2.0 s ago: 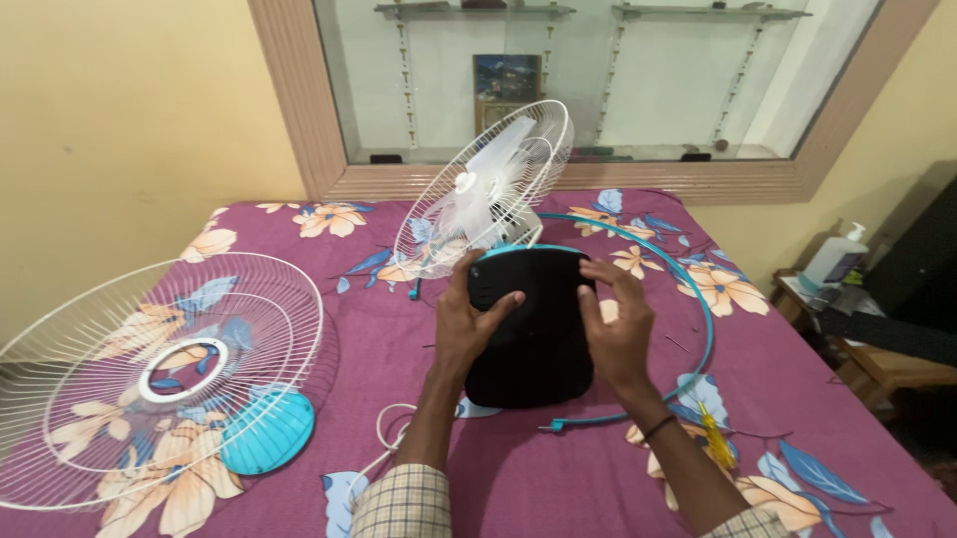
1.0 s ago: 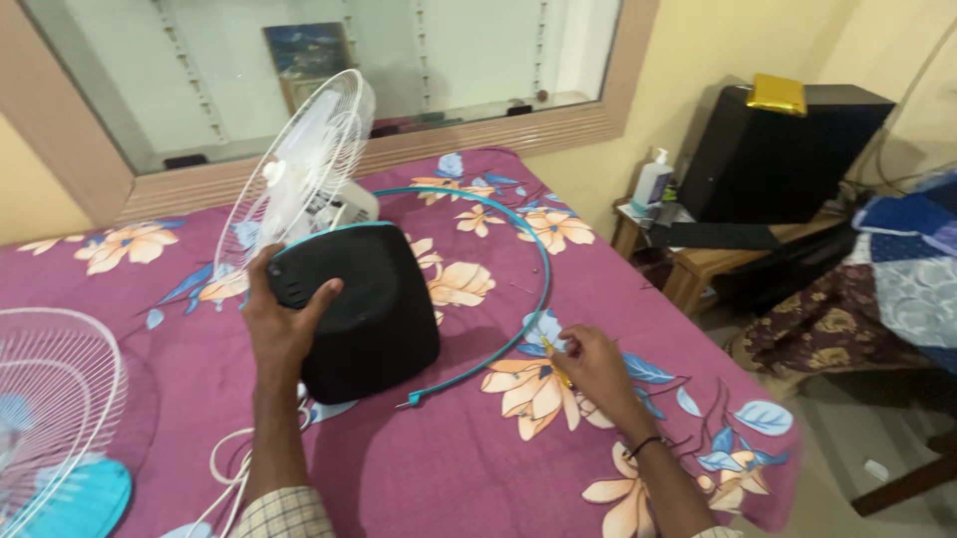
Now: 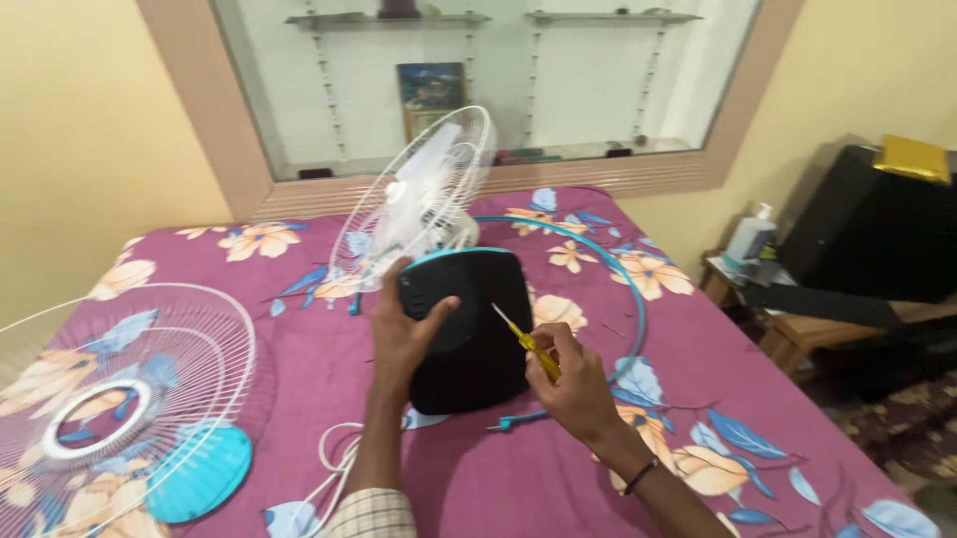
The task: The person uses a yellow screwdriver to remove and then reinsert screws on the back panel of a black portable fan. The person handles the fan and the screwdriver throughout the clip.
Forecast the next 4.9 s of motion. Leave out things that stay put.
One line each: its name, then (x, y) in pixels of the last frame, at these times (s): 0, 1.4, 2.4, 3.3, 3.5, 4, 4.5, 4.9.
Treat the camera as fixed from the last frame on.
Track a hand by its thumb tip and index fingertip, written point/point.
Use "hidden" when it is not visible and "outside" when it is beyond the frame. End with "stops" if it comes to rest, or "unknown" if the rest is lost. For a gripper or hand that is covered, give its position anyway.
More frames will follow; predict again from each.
yellow screwdriver: (529, 345) (457, 308) (452, 315) (452, 315) (450, 315) (449, 311) (453, 303) (465, 300)
right hand: (528, 356)/(536, 337) (466, 320)/(460, 301) (461, 330)/(454, 306) (460, 330)/(453, 303) (458, 330)/(450, 302) (455, 319)/(457, 301) (465, 302)/(460, 300) (469, 312)/(477, 291)

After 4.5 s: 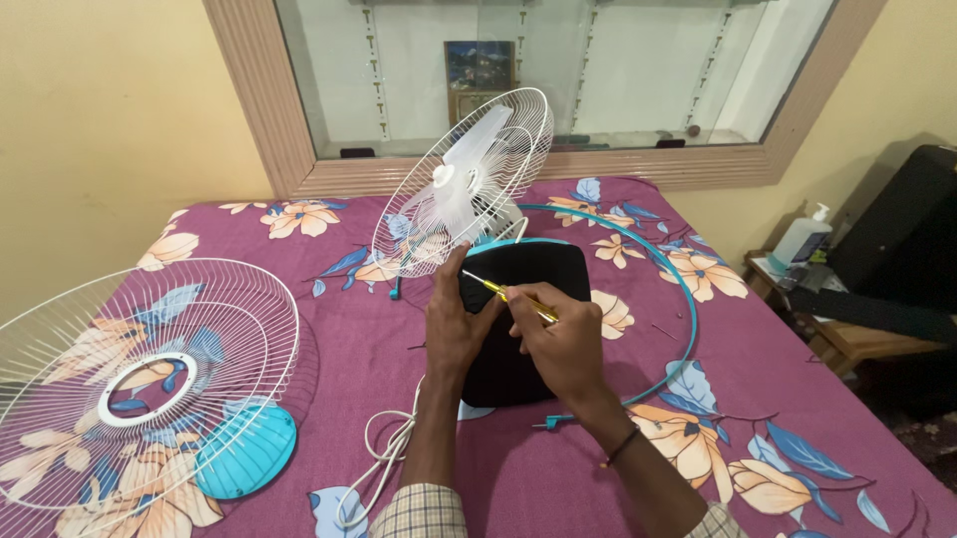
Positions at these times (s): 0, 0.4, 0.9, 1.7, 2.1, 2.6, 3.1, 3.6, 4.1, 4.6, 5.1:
right hand: (512, 294)/(505, 292) (516, 304)/(525, 283) (510, 319)/(508, 294) (494, 317)/(502, 300) (511, 301)/(512, 299) (507, 315)/(507, 293) (496, 317)/(506, 300) (529, 292)/(530, 280) (515, 309)/(515, 289) (507, 320)/(498, 298) (490, 312)/(500, 293)

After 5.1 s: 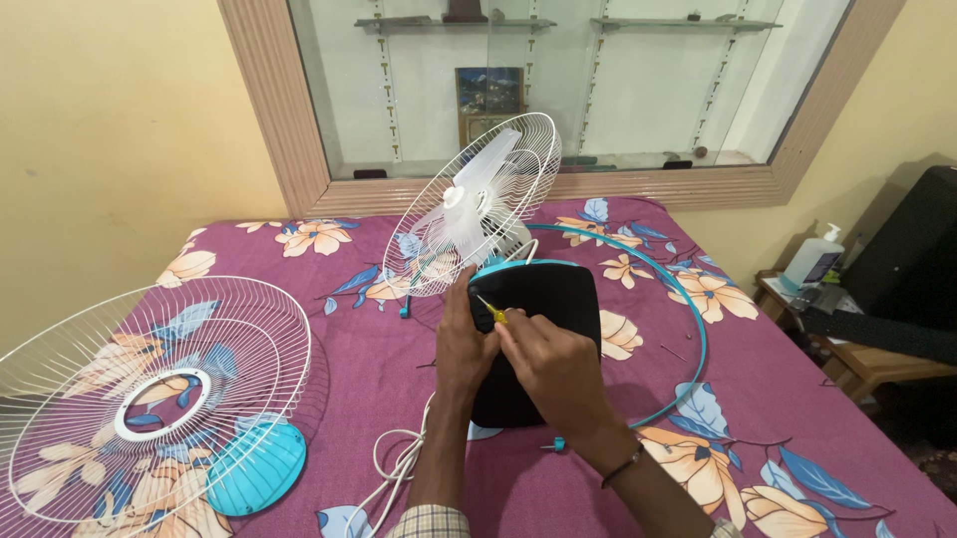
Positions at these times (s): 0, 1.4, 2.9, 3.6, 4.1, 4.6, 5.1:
yellow screwdriver: (501, 317) (524, 312) (514, 318) (535, 317) (533, 317) (522, 317) (511, 315)
right hand: (498, 332)/(508, 313) (523, 322)/(531, 304) (516, 332)/(521, 311) (536, 314)/(530, 311) (536, 328)/(533, 306) (528, 333)/(526, 311) (520, 336)/(517, 307)

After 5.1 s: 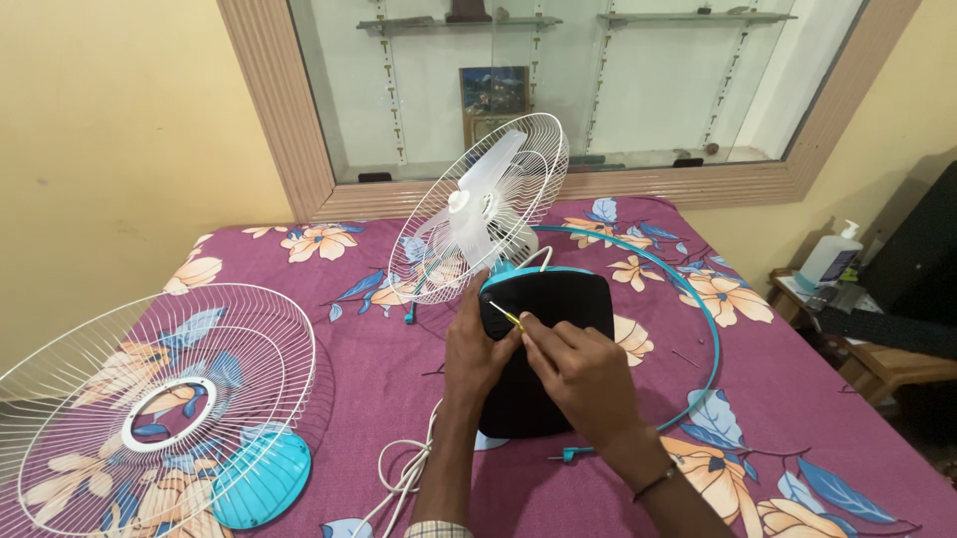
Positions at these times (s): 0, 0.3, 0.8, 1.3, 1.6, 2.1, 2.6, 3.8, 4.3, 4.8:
yellow screwdriver: (517, 321) (515, 322) (536, 322) (537, 321) (518, 320) (521, 317) (520, 323) (518, 319) (508, 318) (530, 325)
left hand: (526, 328)/(484, 268) (520, 326)/(486, 269) (529, 321)/(487, 268) (500, 296)/(488, 270) stops
right hand: (527, 343)/(524, 314) (517, 339)/(520, 316) (545, 321)/(536, 338) (541, 333)/(540, 308) (529, 342)/(523, 316) (528, 337)/(525, 311) (527, 343)/(523, 315) (520, 331)/(525, 312) (511, 327)/(528, 338) (539, 317)/(536, 345)

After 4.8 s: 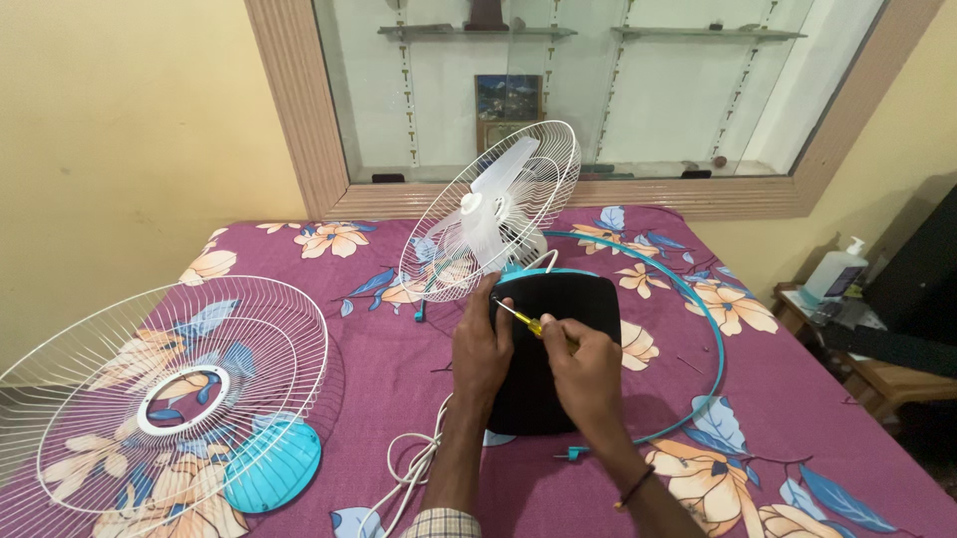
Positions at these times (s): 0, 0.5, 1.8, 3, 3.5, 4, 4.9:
yellow screwdriver: (537, 327) (543, 324) (512, 314) (547, 322) (538, 320) (534, 321) (511, 310)
right hand: (547, 320)/(542, 347) (547, 335)/(548, 313) (532, 337)/(523, 308) (550, 338)/(548, 312) (541, 335)/(541, 312) (535, 332)/(538, 314) (511, 327)/(512, 305)

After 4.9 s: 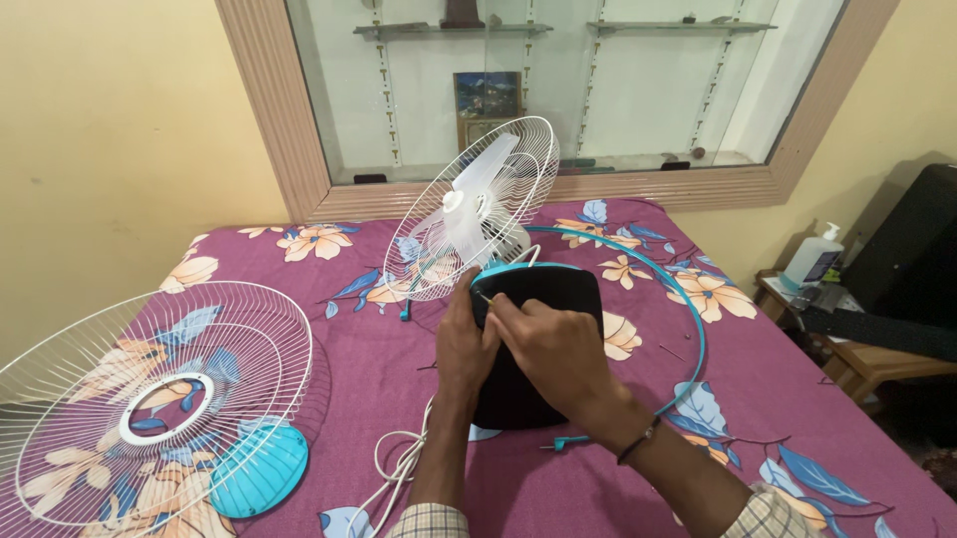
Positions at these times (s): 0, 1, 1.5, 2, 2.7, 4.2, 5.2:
yellow screwdriver: (495, 305) (519, 315) (522, 322) (519, 313) (500, 305) (536, 315) (522, 310)
left hand: (497, 308)/(474, 266) (503, 299)/(474, 267) (493, 293)/(474, 268) (497, 294)/(475, 268) (503, 303)/(473, 266) (516, 297)/(481, 270) (512, 293)/(477, 267)
right hand: (496, 322)/(496, 300) (507, 307)/(518, 311) (524, 338)/(526, 315) (524, 331)/(523, 304) (525, 321)/(510, 296) (532, 322)/(537, 309) (523, 323)/(525, 303)

